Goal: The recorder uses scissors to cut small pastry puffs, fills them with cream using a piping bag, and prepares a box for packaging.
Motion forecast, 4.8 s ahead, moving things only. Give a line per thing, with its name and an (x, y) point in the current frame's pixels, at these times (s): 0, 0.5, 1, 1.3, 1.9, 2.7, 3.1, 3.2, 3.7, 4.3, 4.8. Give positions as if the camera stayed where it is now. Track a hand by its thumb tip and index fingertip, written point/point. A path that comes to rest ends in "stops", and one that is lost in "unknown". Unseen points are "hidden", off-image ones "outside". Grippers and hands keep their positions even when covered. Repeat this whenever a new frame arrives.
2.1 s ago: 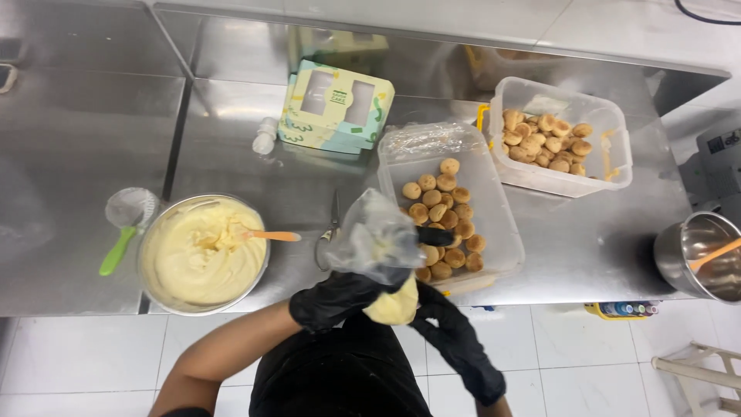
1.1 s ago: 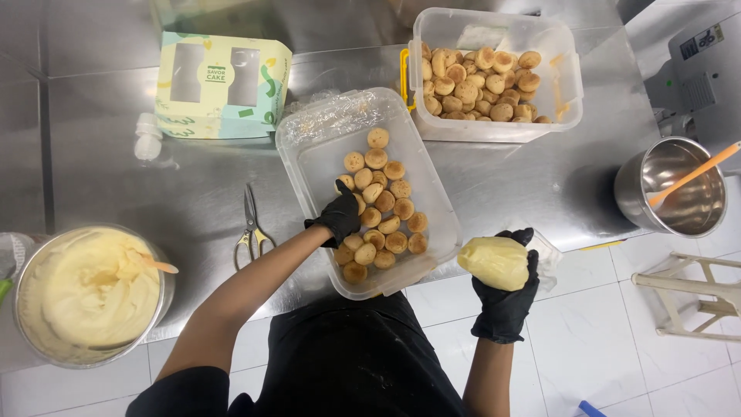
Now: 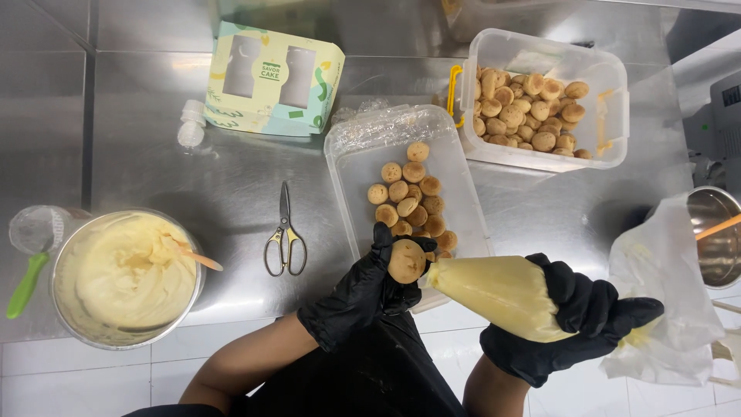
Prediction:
piping bag of cream: (515, 297) (511, 310) (488, 323) (476, 320) (481, 318) (502, 258) (533, 250) (507, 247) (540, 260) (436, 254) (362, 273)
small pastry puff: (405, 261) (404, 265) (393, 257) (397, 259) (395, 255) (407, 248) (375, 190) (366, 174) (357, 176) (346, 177) (346, 177)
left hand: (380, 227)/(430, 250) (381, 234)/(425, 252) (368, 243)/(410, 234) (374, 245)/(416, 234) (373, 240)/(413, 229) (398, 253)/(417, 236) (383, 212)/(384, 177) (366, 186)/(369, 160) (356, 159)/(358, 152) (384, 189)/(389, 163) (306, 281)/(296, 221)
right hand: (653, 315)/(580, 338) (667, 363)/(589, 366) (640, 387)/(568, 383) (618, 378)/(543, 382) (568, 384)/(553, 377) (577, 239)/(557, 254) (596, 254)/(570, 220) (555, 245)/(535, 218) (581, 253)/(546, 226) (455, 212)/(444, 206) (390, 229)/(406, 231)

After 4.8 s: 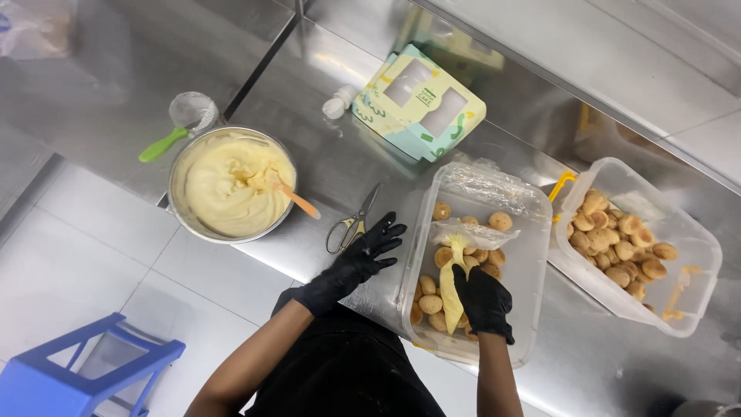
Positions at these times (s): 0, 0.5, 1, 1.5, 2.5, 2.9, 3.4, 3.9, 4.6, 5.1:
piping bag of cream: (453, 284) (407, 255) (350, 247) stops
windowed cake box: (423, 101) (423, 101) (419, 106) (420, 86) (296, 206) (322, 205) (323, 215) (323, 218) (336, 234) (333, 233)
steel bowl of cream with spatula: (233, 184) (233, 184) (226, 189) (207, 185) (160, 167) stops
left hand: (381, 270)/(395, 218) (351, 264)/(362, 229) (270, 246)/(279, 229) (229, 272)/(240, 254) (283, 224)/(277, 191) (280, 218)/(261, 180) (292, 203)/(290, 177) (308, 238)/(304, 171) (335, 249)/(299, 196) (323, 233)/(284, 180)
right hand: (454, 269)/(466, 279) (414, 264)/(424, 239) (439, 140)/(418, 151) (440, 152)/(431, 146) (398, 235)/(410, 223) (318, 251)/(324, 239) (390, 227)/(392, 206) (377, 250)/(366, 246) (379, 265)/(367, 263) (375, 265)/(364, 265)

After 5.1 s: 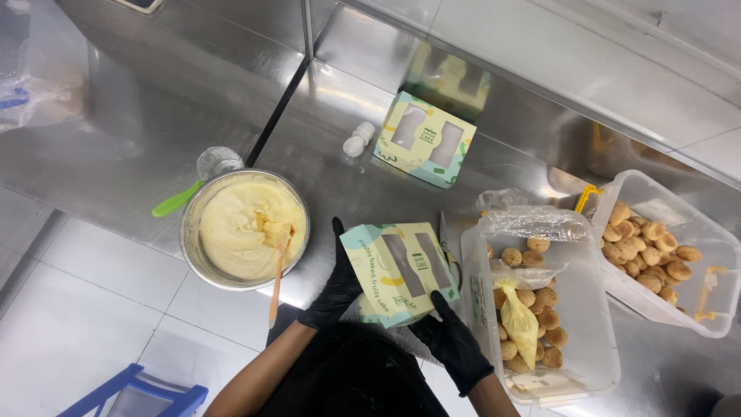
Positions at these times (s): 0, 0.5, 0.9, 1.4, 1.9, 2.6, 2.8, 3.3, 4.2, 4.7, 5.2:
windowed cake box: (401, 271) (431, 287) (414, 340) (427, 288) (417, 275) (403, 220) (402, 210) stops
plastic sleeve of paper cups: (359, 140) (359, 140) (359, 140) (359, 140) (359, 140) (359, 140) (359, 140) (351, 134) (375, 246) (363, 310) (366, 320)
left hand: (382, 270)/(338, 220) (359, 286)/(349, 236) (358, 297)/(361, 253) (356, 258)/(356, 239) (371, 208)/(380, 229) (367, 173)/(374, 182) (359, 159)/(366, 174) (357, 156)/(337, 123) (377, 276)/(374, 266) (355, 299)/(362, 291) (379, 328)/(370, 286)
right hand: (437, 296)/(421, 296) (475, 309)/(508, 286) (469, 338)/(468, 290) (511, 320)/(491, 267) (518, 259)/(500, 257) (452, 225)/(448, 233) (451, 240)/(458, 233) (432, 294)/(473, 271) (383, 270)/(402, 229) (411, 306)/(425, 269) (417, 297)/(423, 270)

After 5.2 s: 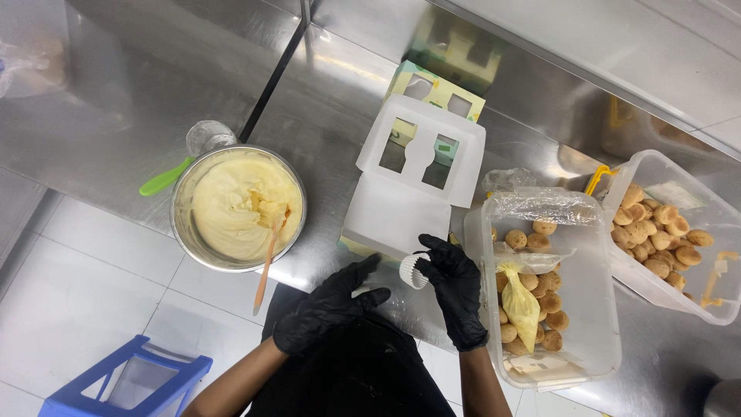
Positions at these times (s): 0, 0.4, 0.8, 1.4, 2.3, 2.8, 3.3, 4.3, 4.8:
small stack of white paper cups: (413, 271) (397, 257) (396, 259) (389, 252) (362, 237) (364, 238) (360, 237) stops
left hand: (380, 296)/(372, 255) (395, 271)/(400, 233) (400, 280)/(405, 236) (380, 252)/(396, 228) (354, 240)/(359, 228) (359, 242)/(365, 227) (351, 236)/(360, 226) stops
right hand: (420, 265)/(426, 239) (405, 261)/(425, 222) (402, 268)/(411, 224) (396, 258)/(405, 218) (382, 192)/(388, 177) (364, 232)/(367, 233) (367, 237)/(368, 226) (357, 233)/(364, 240) (357, 237)/(359, 230)

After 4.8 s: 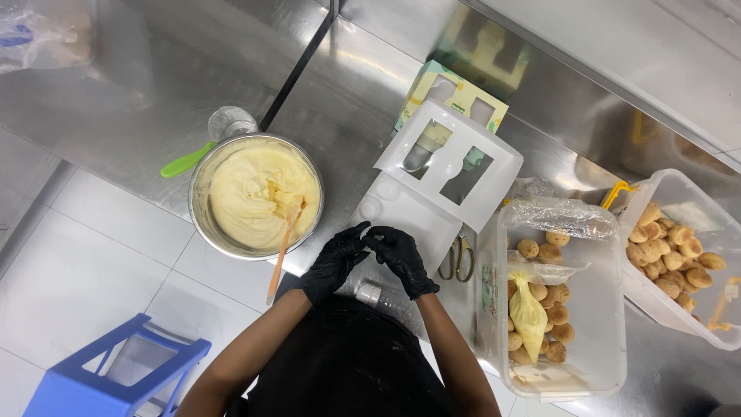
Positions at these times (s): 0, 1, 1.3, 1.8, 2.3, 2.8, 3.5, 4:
white paper cup: hidden hidden (374, 228) hidden hidden hidden (352, 224) (352, 224)
right hand: (368, 239)/(369, 232) (387, 230)/(390, 229) (378, 220)/(371, 227) (377, 237)/(378, 236) (379, 239)/(378, 230) (377, 242)/(378, 234) (413, 207)/(415, 208) (373, 237)/(376, 235)

